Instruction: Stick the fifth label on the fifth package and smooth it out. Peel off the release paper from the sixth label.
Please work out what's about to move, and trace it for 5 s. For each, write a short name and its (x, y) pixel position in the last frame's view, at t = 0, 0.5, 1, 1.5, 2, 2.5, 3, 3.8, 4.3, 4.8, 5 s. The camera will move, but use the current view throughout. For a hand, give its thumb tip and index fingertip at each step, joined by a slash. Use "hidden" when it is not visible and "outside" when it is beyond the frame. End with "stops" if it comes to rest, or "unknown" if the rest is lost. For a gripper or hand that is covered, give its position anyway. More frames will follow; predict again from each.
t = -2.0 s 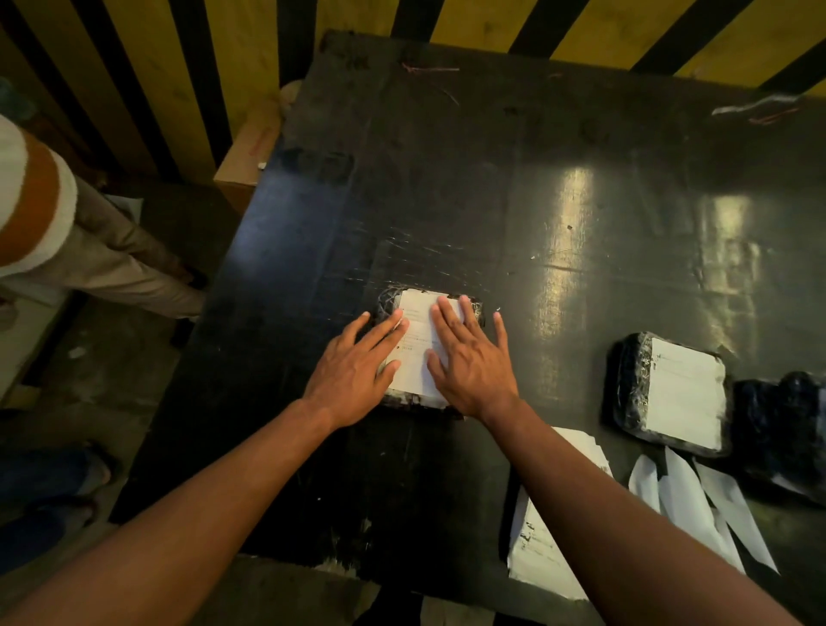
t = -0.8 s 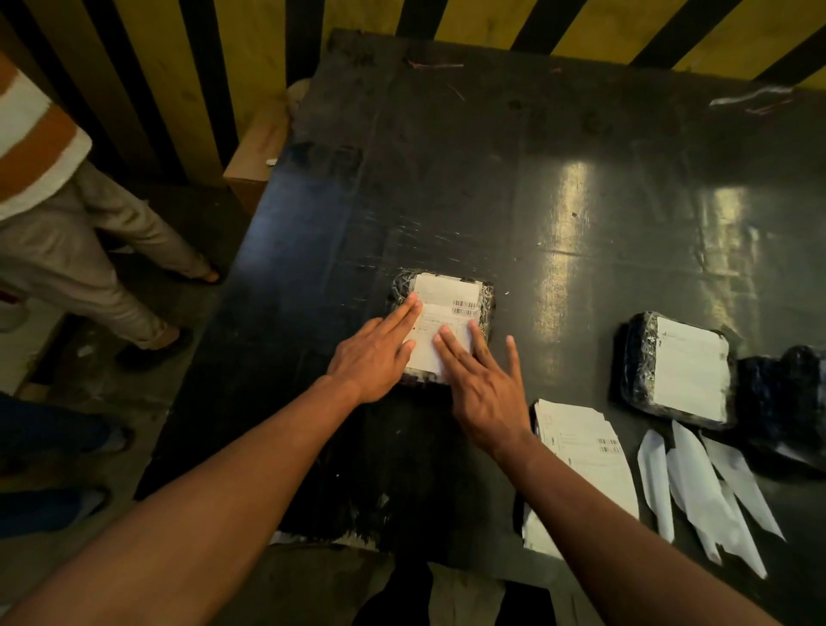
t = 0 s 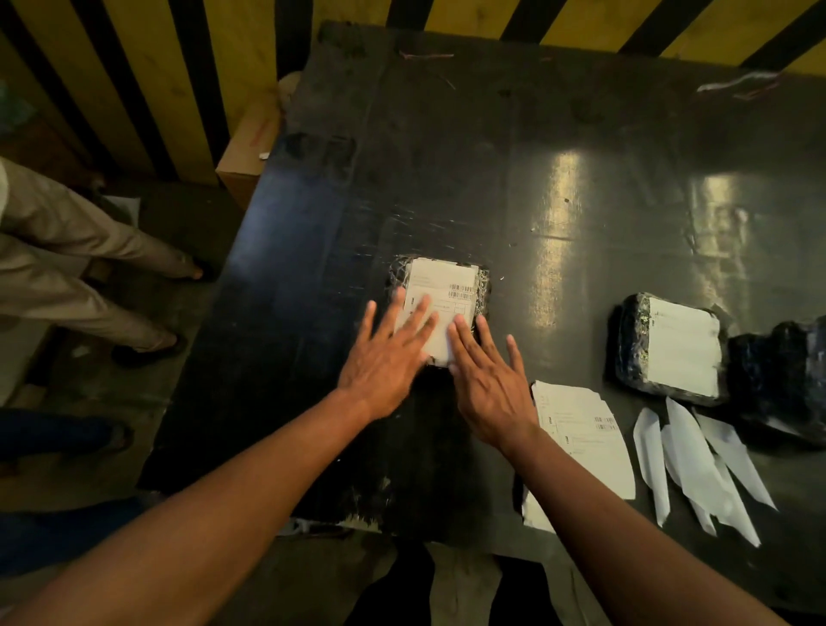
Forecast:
black plastic-wrapped package with white label: (439, 311) (439, 311) (439, 311) (439, 311) (439, 311) (439, 308) (452, 281) (748, 321) outside outside outside
left hand: (425, 354)/(430, 309) (414, 365)/(409, 320) (421, 345)/(419, 297) (412, 306)/(416, 263) (433, 295)/(431, 253) (416, 332)/(406, 275) (441, 275)/(422, 235) (645, 355)/(642, 282) (678, 370)/(674, 300) (560, 458)/(557, 409) (552, 479)/(552, 426)
right hand: (459, 361)/(458, 323) (462, 360)/(458, 319) (460, 355)/(459, 317) (460, 356)/(458, 317) (459, 353)/(457, 316) (452, 323)/(463, 282) (460, 282)/(474, 261) (682, 342)/(702, 299) (720, 362)/(738, 320) (656, 446)/(653, 425) (611, 453)/(610, 434)

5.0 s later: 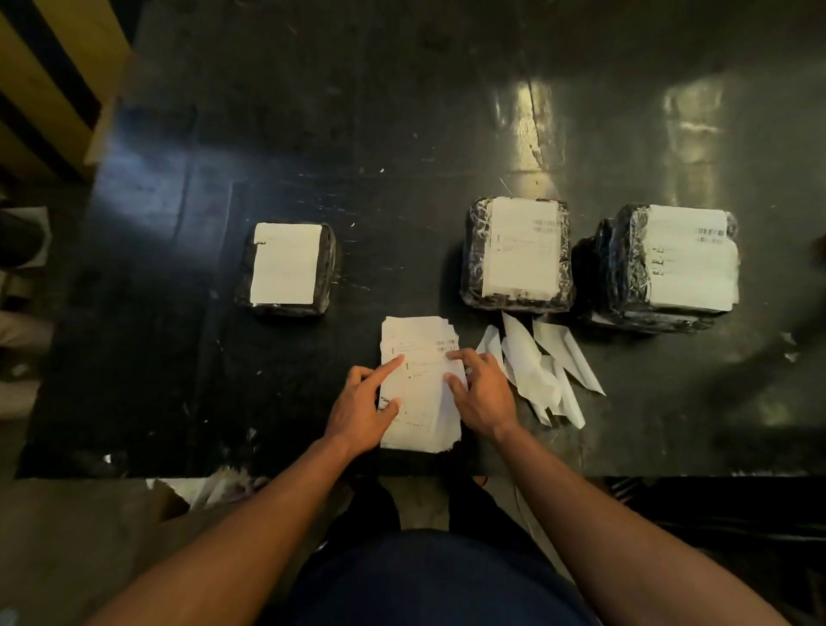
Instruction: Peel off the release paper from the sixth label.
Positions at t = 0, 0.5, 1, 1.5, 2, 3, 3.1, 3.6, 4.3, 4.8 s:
white barcode shipping label: (421, 379) (443, 372) (420, 357) (397, 341) (397, 357) (475, 326) (477, 327) (459, 321) (433, 276) (411, 308)
white release paper sheet: hidden hidden hidden hidden hidden hidden (504, 387) (485, 335) (476, 299) (484, 301)
left hand: (398, 403)/(396, 355) (398, 393)/(387, 346) (399, 341)/(401, 302) (392, 334)/(396, 283) (393, 355)/(402, 300) (482, 332)/(466, 279) (477, 330)/(465, 281) (428, 294)/(432, 266) (430, 303)/(405, 247) (382, 311)/(366, 268)
right hand: (445, 370)/(448, 353) (464, 366)/(466, 344) (455, 372)/(454, 335) (477, 316)/(471, 290) (492, 300)/(487, 284) (487, 304)/(503, 278) (483, 305)/(498, 280) (501, 296)/(479, 288) (466, 294)/(485, 251) (504, 312)/(535, 267)

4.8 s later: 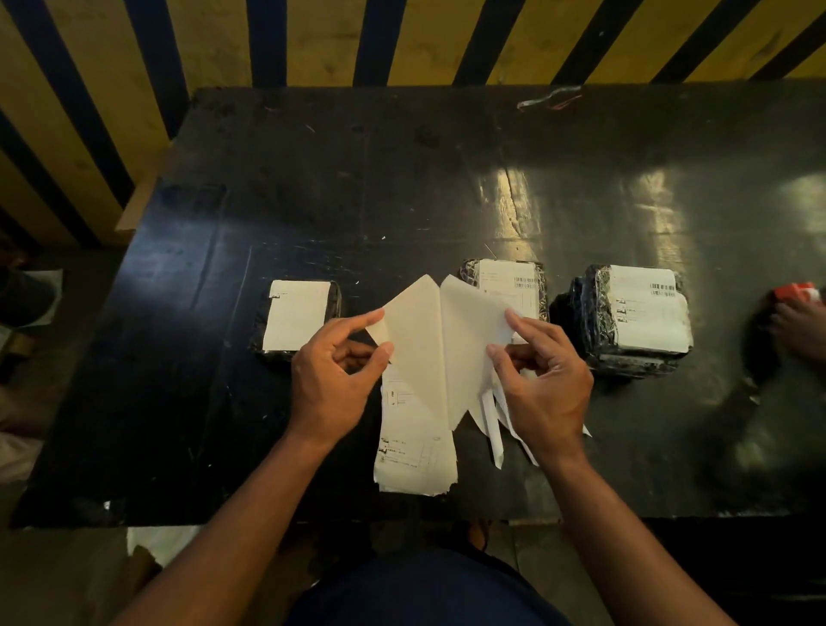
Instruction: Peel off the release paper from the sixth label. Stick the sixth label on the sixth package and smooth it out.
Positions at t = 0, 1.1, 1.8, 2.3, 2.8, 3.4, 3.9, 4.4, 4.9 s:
white barcode shipping label: (413, 343) (407, 390) (412, 371) (404, 375) (379, 365) (299, 336) (295, 313) stops
white release paper sheet: (475, 343) (500, 403) (524, 412) stops
left hand: (389, 345)/(376, 309) (400, 377)/(392, 340) (414, 354)/(387, 303) (381, 374)/(378, 342) (352, 365)/(351, 339) (278, 342)/(278, 313) (269, 316)/(272, 292) (276, 320)/(276, 294) (278, 318)/(276, 293)
right hand: (491, 346)/(514, 309) (502, 413)/(503, 394) (406, 381)/(420, 346) (432, 358)/(452, 340) (409, 356)/(407, 339) (326, 333)/(328, 312) (314, 310)/(319, 291) (313, 313)/(321, 291) (307, 318)/(320, 294)

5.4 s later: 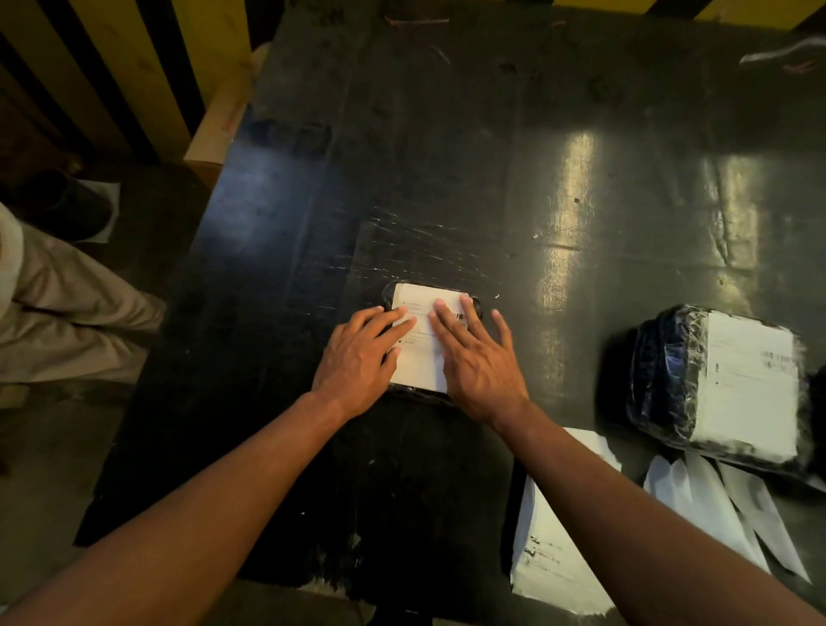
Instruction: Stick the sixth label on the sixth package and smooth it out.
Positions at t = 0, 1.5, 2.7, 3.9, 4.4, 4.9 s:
left hand: (398, 348)/(409, 313) (406, 357)/(406, 312) (404, 358)/(408, 313) (401, 402)/(409, 353) (415, 374)/(420, 322) (429, 359)/(435, 310)
right hand: (444, 352)/(436, 312) (462, 367)/(461, 329) (429, 429)/(427, 375) (438, 413)/(438, 355) stops

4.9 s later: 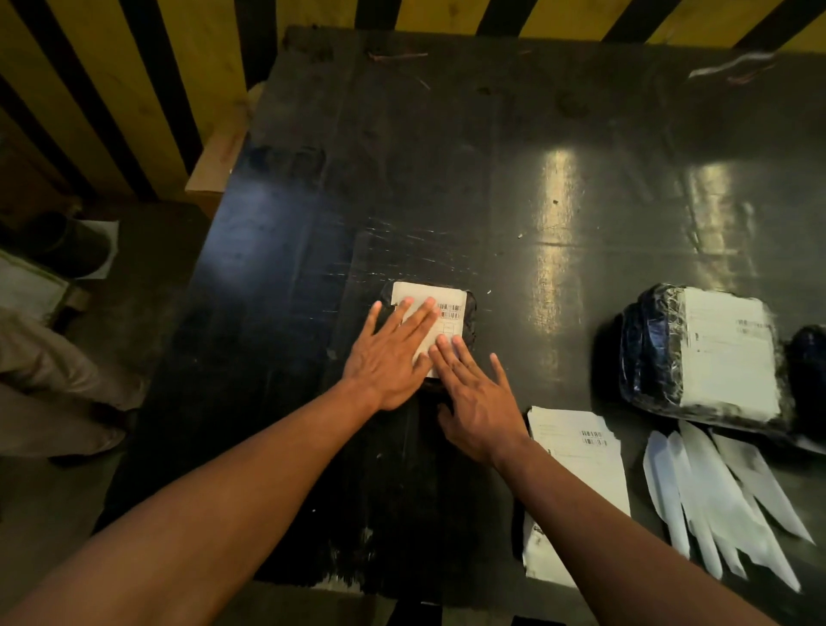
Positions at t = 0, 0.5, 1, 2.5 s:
black plastic-wrapped package with white label: (427, 332) (427, 332) (429, 336) (793, 355)
white barcode shipping label: (427, 327) (427, 327) (429, 331) (800, 348)
left hand: (429, 350)/(431, 304) (417, 332)/(409, 283) (417, 354)/(401, 302) (581, 367)/(571, 331)
right hand: (442, 401)/(436, 342) (443, 369)/(450, 330) (444, 349)/(457, 311) outside

